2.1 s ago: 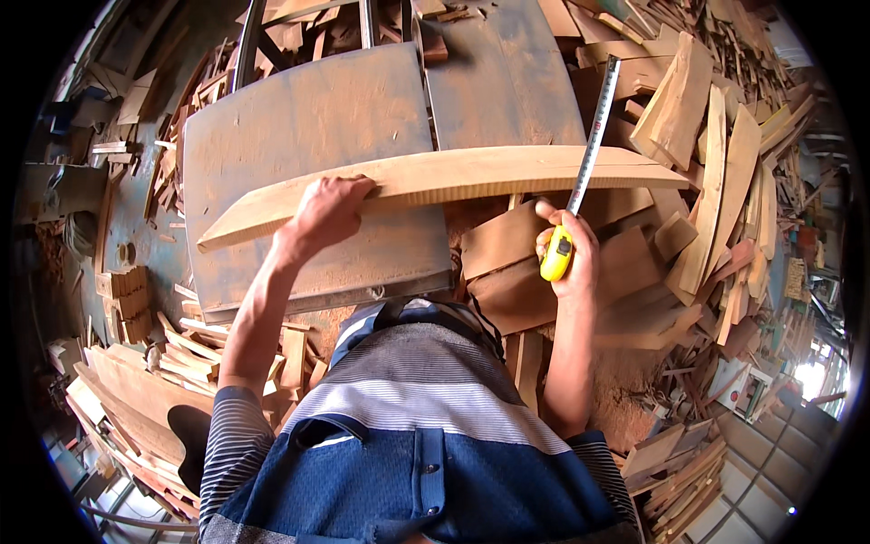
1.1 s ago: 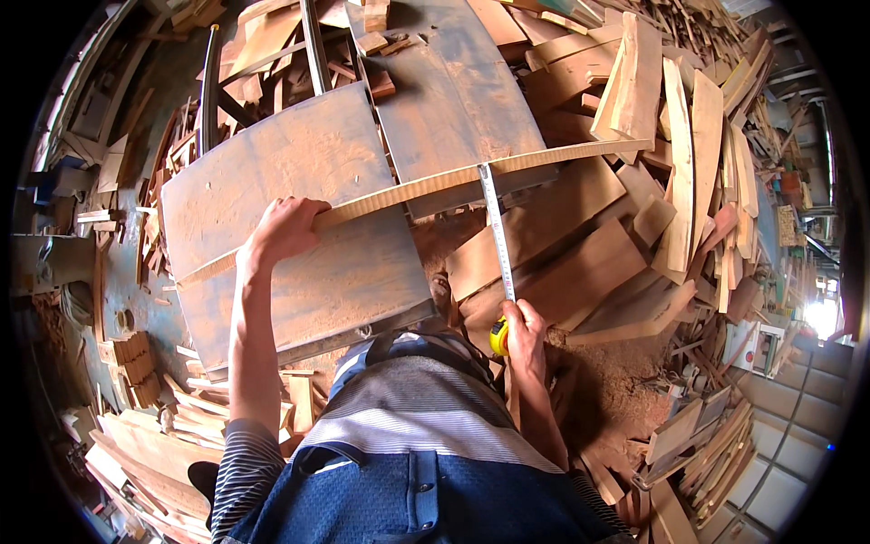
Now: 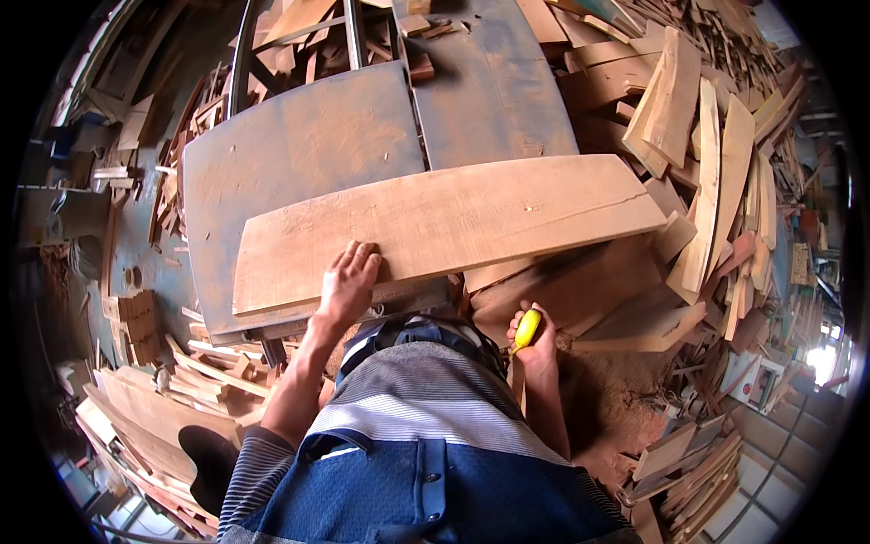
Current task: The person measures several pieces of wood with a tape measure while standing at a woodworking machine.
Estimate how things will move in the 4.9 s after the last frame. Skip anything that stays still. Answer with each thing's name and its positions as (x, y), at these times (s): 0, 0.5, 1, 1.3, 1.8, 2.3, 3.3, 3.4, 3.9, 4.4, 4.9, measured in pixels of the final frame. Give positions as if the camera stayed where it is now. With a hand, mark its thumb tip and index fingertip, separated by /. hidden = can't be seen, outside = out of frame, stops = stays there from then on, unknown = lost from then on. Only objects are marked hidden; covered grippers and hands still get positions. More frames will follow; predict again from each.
long wooden plank with a cracked end: (449, 224) (442, 224) (442, 220) (445, 216) (451, 214) (454, 224) (452, 226) (451, 225) (457, 224) (464, 237) (487, 234)
yellow tape measure: (527, 328) (520, 288) (530, 280) (531, 280) (524, 279) (517, 286) (519, 294) (519, 295) (528, 291) (534, 292) (555, 286)
left hand: (365, 276)/(375, 256) (380, 287)/(383, 267) (387, 290)/(388, 275) (336, 300)/(325, 286) (284, 279)/(265, 274) (294, 284)/(267, 276) (338, 298)/(315, 281) (364, 310)/(341, 284) (380, 319)/(359, 286) (374, 317)/(363, 291) (389, 306)/(386, 286)
right hand: (536, 303)/(526, 302) (531, 255)/(521, 268) (530, 248)/(526, 262) (531, 248)/(525, 269) (523, 247)/(518, 263) (520, 253)/(515, 268) (524, 264)/(517, 275) (523, 263)/(519, 276) (532, 259)/(522, 274) (542, 262)/(532, 277) (564, 257)/(553, 271)

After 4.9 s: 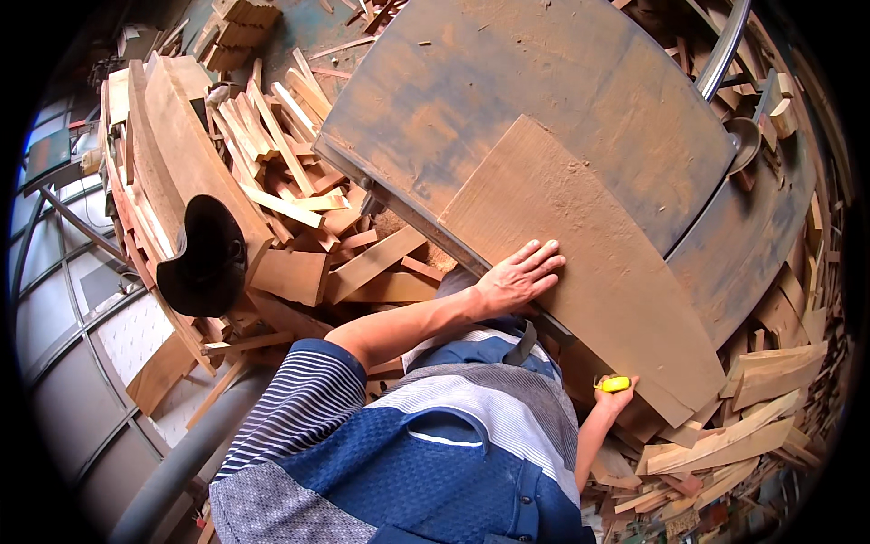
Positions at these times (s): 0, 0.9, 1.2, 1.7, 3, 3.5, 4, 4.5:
long wooden plank with a cracked end: (602, 269) (585, 257) (586, 262) stops
yellow tape measure: (614, 384) (587, 388) (575, 382) (562, 362) (618, 397) (609, 417) (613, 406) (603, 357)
left hand: (536, 291)/(551, 275) (513, 299)/(526, 257) (530, 314)/(545, 282) (568, 342)/(577, 332) (554, 250)/(551, 224) (528, 260)/(545, 238) (573, 261)/(572, 239) (572, 245)/(573, 234)
right hand: (639, 376)/(626, 376) (613, 367)/(604, 365) (600, 353)/(596, 336) (575, 332)/(596, 302) (638, 382)/(631, 377) (629, 415)/(625, 412) (635, 394)/(630, 391) (616, 327)/(610, 326)

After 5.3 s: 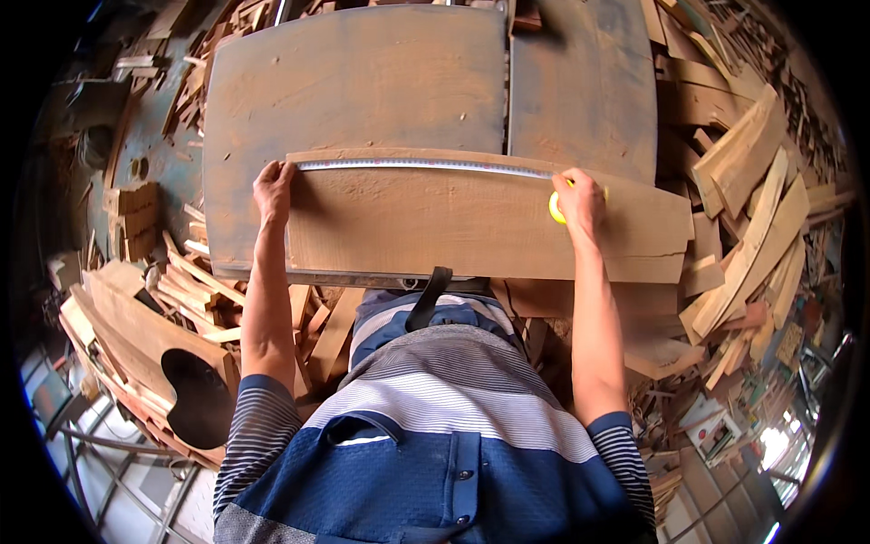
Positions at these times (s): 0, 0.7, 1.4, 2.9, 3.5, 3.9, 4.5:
yellow tape measure: (559, 207) (548, 200) (536, 194) (542, 193) (507, 254) (478, 293) (517, 322)
right hand: (555, 176)/(562, 180) (549, 172)/(556, 176) (541, 170)/(550, 172) (542, 169)/(551, 172) (500, 236)/(501, 234) (470, 271)/(470, 269) (516, 295)/(510, 301)

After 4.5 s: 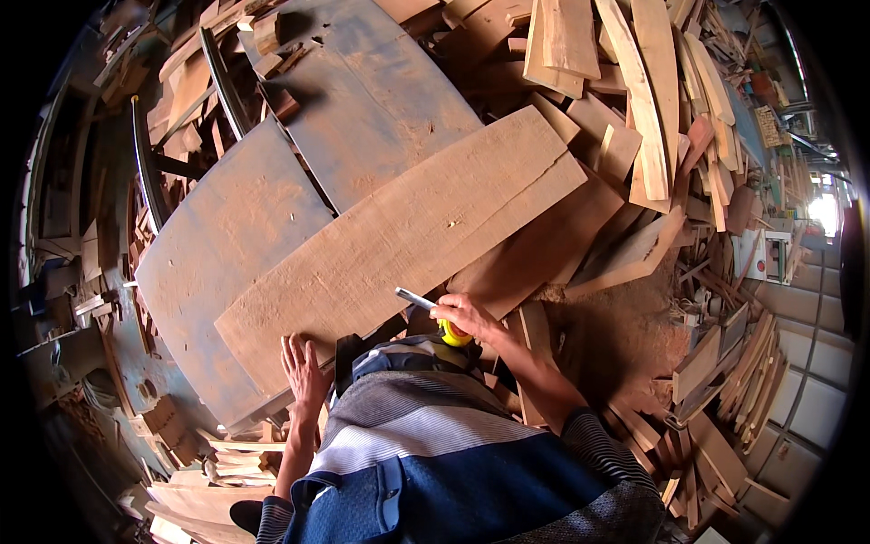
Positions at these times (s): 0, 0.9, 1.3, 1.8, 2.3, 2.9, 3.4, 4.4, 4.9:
long wooden plank with a cracked end: (408, 245) (408, 245) (408, 245) (408, 245) (408, 245) (408, 245) (408, 245) (393, 254) (384, 245)
yellow tape measure: (454, 332) (460, 321) (463, 322) (474, 325) (470, 325) (464, 319) (463, 319) (472, 296) (476, 280)
right hand: (433, 311)/(437, 319) (448, 301)/(458, 304) (453, 298)/(461, 300) (464, 307)/(470, 307) (455, 303)/(458, 304) (459, 297)/(456, 303) (458, 297)/(457, 303) (462, 268)/(462, 273) (461, 248)/(458, 259)

